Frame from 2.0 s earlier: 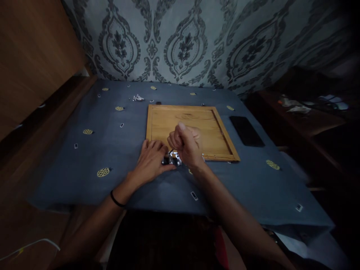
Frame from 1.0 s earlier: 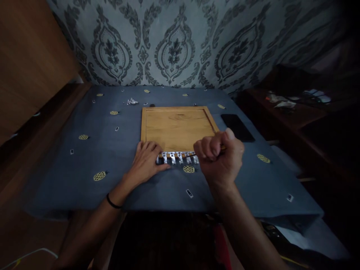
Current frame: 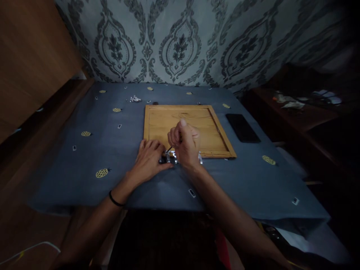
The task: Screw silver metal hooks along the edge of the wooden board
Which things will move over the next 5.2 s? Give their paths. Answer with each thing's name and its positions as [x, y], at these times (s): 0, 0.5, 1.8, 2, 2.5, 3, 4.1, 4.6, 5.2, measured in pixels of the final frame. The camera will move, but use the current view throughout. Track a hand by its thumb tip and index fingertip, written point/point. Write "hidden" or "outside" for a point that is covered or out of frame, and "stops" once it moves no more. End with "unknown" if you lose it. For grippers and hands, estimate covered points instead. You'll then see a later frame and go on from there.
yellow and black screwdriver: [176, 143] [177, 142] [256, 156] [251, 154] [228, 116] [190, 131] [193, 131] hidden hidden
small metal screw: hidden hidden hidden hidden hidden hidden [136, 108] [218, 129] [255, 132]
left hand: [174, 164]/[165, 154] [173, 162]/[165, 154] [159, 147]/[155, 142] [135, 128]/[135, 129] [124, 111]/[122, 107] [134, 104]/[131, 99] [138, 110]/[134, 110] [214, 129]/[212, 129] [278, 134]/[248, 132]
right hand: [182, 116]/[179, 142] [188, 112]/[181, 139] [273, 137]/[252, 160] [263, 139]/[248, 160] [229, 100]/[216, 124] [189, 131]/[185, 129] [188, 133]/[186, 132] [228, 127]/[219, 142] [263, 129]/[243, 133]

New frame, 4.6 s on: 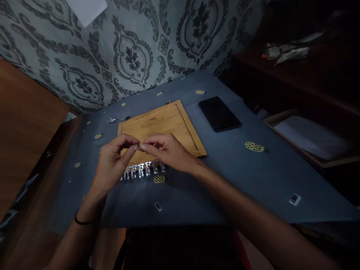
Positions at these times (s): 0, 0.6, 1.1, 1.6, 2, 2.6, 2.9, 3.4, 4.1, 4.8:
small metal screw: [139, 146] [159, 143] [155, 145] [149, 147] [161, 157] [163, 158] [164, 159] [164, 159] [163, 157] hidden
left hand: [139, 145]/[139, 145] [169, 144]/[158, 144] [159, 143]/[154, 145] [149, 146]/[149, 147] [159, 156]/[160, 159] [162, 158]/[162, 161] [162, 158]/[162, 162] [164, 159]/[163, 163] [161, 157]/[160, 159] [168, 174]/[164, 157]
right hand: [137, 145]/[146, 156] [158, 141]/[161, 143] [154, 145]/[160, 145] [164, 145]/[166, 148] [171, 148]/[169, 152] [170, 148]/[170, 153] [171, 148]/[170, 153] [170, 149]/[170, 154] [170, 149]/[169, 154] [167, 155]/[167, 158]

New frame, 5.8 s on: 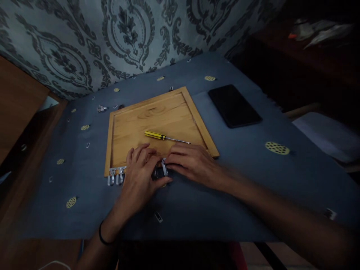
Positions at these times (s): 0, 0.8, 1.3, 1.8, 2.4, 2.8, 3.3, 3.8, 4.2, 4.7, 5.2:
yellow and black screwdriver: [163, 137] [163, 137] [163, 137] [163, 137] [163, 137] [162, 138] [165, 132] [187, 132] [180, 136] [179, 136] [172, 141]
right hand: [165, 164]/[166, 166] [163, 163]/[161, 165] [164, 163]/[161, 164] [163, 162]/[161, 163] [164, 162]/[160, 162] [169, 141]/[162, 142] [158, 133]/[158, 130] [180, 125]/[184, 125] [176, 132]/[179, 135] [173, 134]/[177, 136] [159, 146]/[170, 144]

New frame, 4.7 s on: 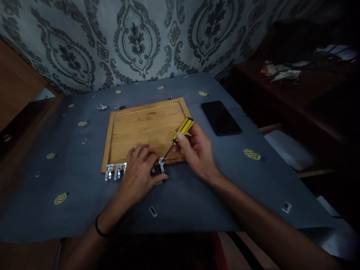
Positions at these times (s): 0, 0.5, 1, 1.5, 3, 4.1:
yellow and black screwdriver: [178, 137] [172, 141] [157, 145] [159, 143] [165, 150] [160, 150]
right hand: [176, 133]/[178, 136] [163, 143]/[172, 142] [146, 147]/[152, 149] [140, 148]/[156, 143] [144, 149]/[163, 148] [145, 151]/[150, 143]

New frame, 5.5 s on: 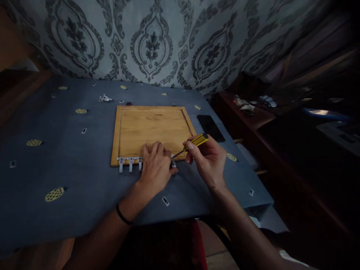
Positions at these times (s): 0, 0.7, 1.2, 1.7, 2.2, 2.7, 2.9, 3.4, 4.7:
yellow and black screwdriver: [189, 146] [192, 146] [188, 147] [197, 144] [192, 147] [190, 147] stops
right hand: [186, 141]/[188, 143] [189, 141]/[189, 142] [178, 145]/[188, 146] [193, 138]/[197, 142] [186, 143]/[191, 145] [185, 143]/[189, 145] [186, 142]/[189, 142] [181, 145]/[190, 145] [182, 147]/[184, 142]

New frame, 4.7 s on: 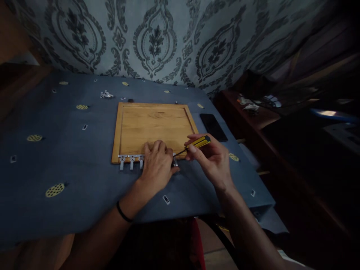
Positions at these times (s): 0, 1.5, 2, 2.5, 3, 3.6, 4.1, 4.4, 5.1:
yellow and black screwdriver: [192, 146] [194, 146] [194, 146] [195, 145] [200, 147] [194, 146] [189, 144] [200, 139] [194, 144]
right hand: [186, 146]/[187, 141] [190, 140]/[193, 143] [191, 140]/[193, 147] [191, 140]/[193, 144] [198, 141]/[198, 146] [185, 144]/[188, 140] [177, 141]/[185, 142] [197, 132]/[198, 135] [191, 140]/[191, 140]

